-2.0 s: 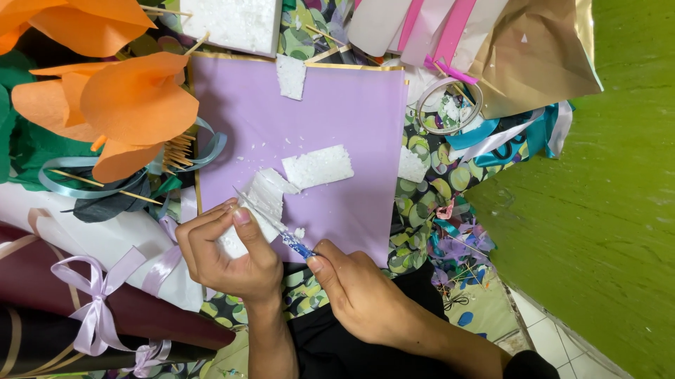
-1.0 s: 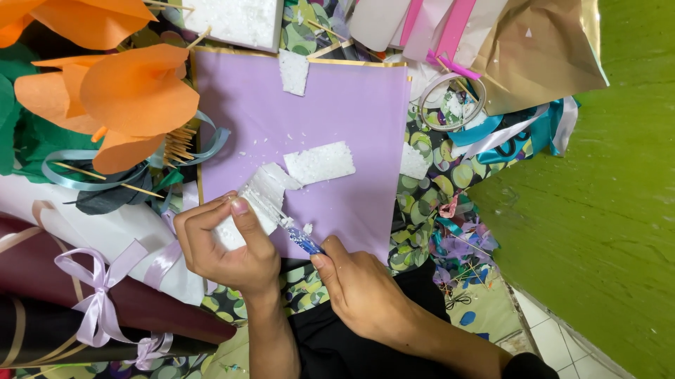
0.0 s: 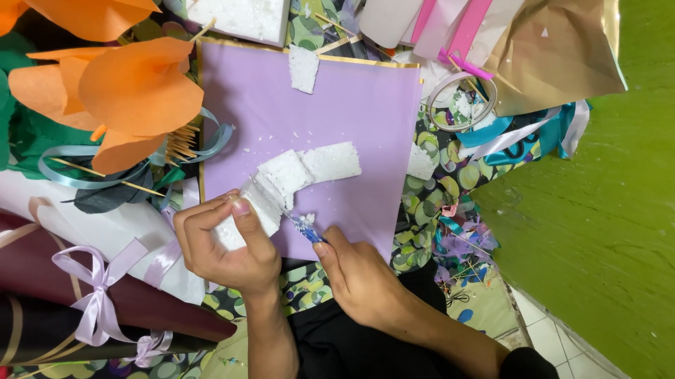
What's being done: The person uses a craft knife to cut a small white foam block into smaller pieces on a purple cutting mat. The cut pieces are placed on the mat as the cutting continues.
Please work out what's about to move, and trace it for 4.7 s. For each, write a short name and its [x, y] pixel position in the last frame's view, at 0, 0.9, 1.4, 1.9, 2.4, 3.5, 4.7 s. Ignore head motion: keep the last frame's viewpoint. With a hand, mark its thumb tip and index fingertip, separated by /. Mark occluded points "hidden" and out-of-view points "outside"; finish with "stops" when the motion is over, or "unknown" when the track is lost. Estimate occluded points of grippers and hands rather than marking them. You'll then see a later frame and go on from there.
blue craft knife: [305, 228] [301, 234] [301, 230] [299, 219] [299, 199] [291, 201] [309, 211]
left hand: [235, 201]/[237, 206] [235, 196]/[237, 204] [232, 196]/[238, 204] [236, 192]/[236, 202] [238, 195]/[237, 205] [236, 194]/[237, 203] [218, 186]/[218, 197]
right hand: [320, 245]/[325, 258] [318, 250]/[322, 265] [316, 247]/[327, 263] [312, 233]/[320, 250] [311, 214]/[321, 231] [303, 215]/[311, 231] [322, 228]/[331, 245]

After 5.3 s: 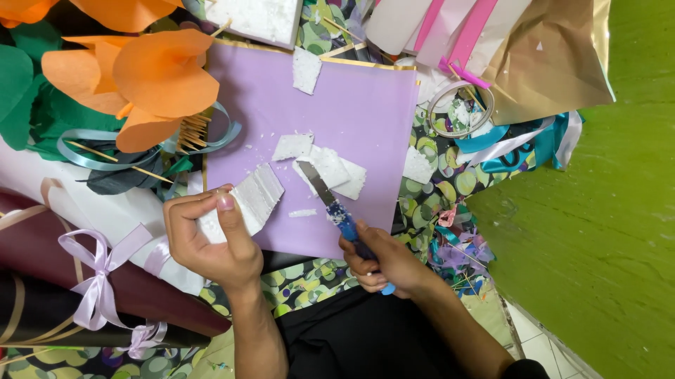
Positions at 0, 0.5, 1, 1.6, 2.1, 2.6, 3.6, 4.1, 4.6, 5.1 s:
blue craft knife: [340, 216] [342, 216] [332, 248] [310, 233] [302, 232] [302, 226] [321, 230] [320, 228] [325, 231] [325, 225]
small white foam block: [242, 205] [250, 225] [251, 236] [234, 213] [236, 214] [239, 214] [246, 200] [252, 214] [251, 212] [257, 213]
left hand: [220, 193]/[223, 201] [250, 230]/[254, 226] [260, 243]/[252, 245] [224, 186]/[227, 197] [229, 192]/[231, 203] [231, 193]/[234, 206] [245, 179]/[238, 176] [237, 191]/[233, 199] [236, 190]/[235, 202] [242, 191]/[239, 207]
right hand: [358, 220]/[350, 256] [359, 225]/[351, 258] [340, 259]/[326, 267] [325, 246]/[311, 263] [318, 247]/[309, 267] [316, 241]/[311, 263] [334, 247]/[318, 257] [333, 249]/[319, 253] [339, 253]/[332, 269] [339, 245]/[334, 260]

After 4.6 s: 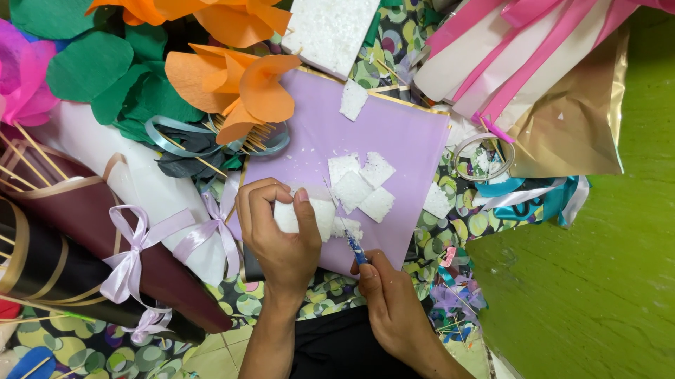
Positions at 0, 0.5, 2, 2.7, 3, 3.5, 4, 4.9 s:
blue craft knife: [353, 243] [354, 239] [360, 247] [356, 234] [352, 223] [351, 226] [352, 227] [357, 232]
right hand: [366, 265]/[353, 280] [366, 258]/[354, 273] [377, 260]/[366, 282] [368, 252]/[369, 272] [366, 236]/[362, 256] [364, 240]/[364, 263] [364, 242]/[364, 262] [366, 248]/[367, 260]

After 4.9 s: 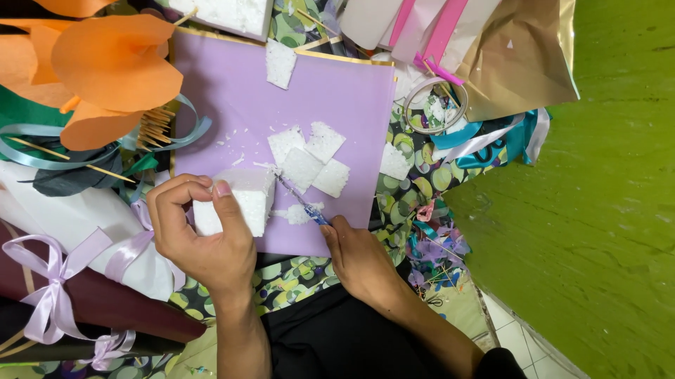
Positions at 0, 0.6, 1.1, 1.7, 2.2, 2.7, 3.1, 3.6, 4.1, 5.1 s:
blue craft knife: [313, 214] [312, 222] [301, 229] [305, 220] [310, 224] [322, 216] [322, 204] [308, 216] [315, 202] [293, 218]
small white foam block: [235, 203] [236, 215] [243, 212] [246, 211] [242, 213] [243, 229] [233, 226] [254, 225] [244, 205] [237, 195]
left hand: [213, 180]/[212, 197] [225, 207]/[202, 221] [233, 206]/[214, 221] [233, 203]/[216, 223] [229, 203]/[215, 221] [239, 226]/[211, 222] [239, 238]/[217, 199] [238, 246]/[222, 200] [264, 224]/[215, 187] [233, 194]/[224, 178]
right hand: [323, 229]/[330, 240] [326, 239]/[328, 254] [317, 245]/[322, 263] [317, 235]/[324, 254] [319, 241]/[326, 255] [333, 236]/[336, 249] [333, 224]/[332, 233] [317, 228]/[301, 226] [329, 218]/[301, 217] [309, 235]/[299, 215]

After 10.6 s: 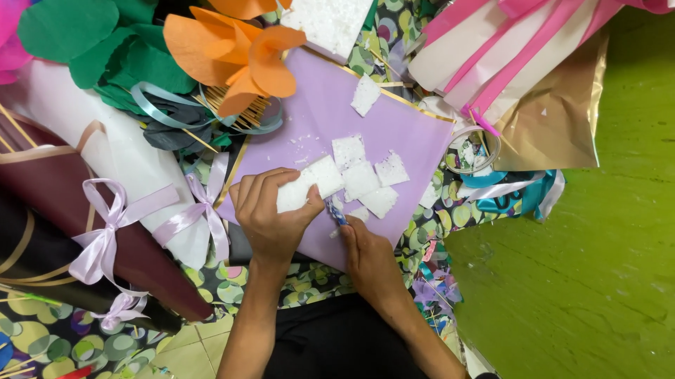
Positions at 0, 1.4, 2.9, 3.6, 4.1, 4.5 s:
blue craft knife: [334, 212] [343, 219] [349, 231] [340, 226] [361, 237] [383, 227]
small white foam block: [303, 187] [300, 175] [292, 183] [282, 182] [264, 185] [250, 188]
thick rectangular white foam slice: hidden hidden hidden [327, 168] [327, 168] [354, 156]
left hand: [312, 180]/[297, 176] [308, 175]/[291, 166] [302, 205]/[281, 158] [290, 194]/[270, 152] [305, 203]/[315, 175] [323, 185]/[349, 144]
right hand: [343, 226]/[336, 220] [352, 233]/[346, 232] [359, 246]/[351, 242] [349, 239]/[340, 242] [375, 255]/[362, 253] [395, 242]/[373, 247]

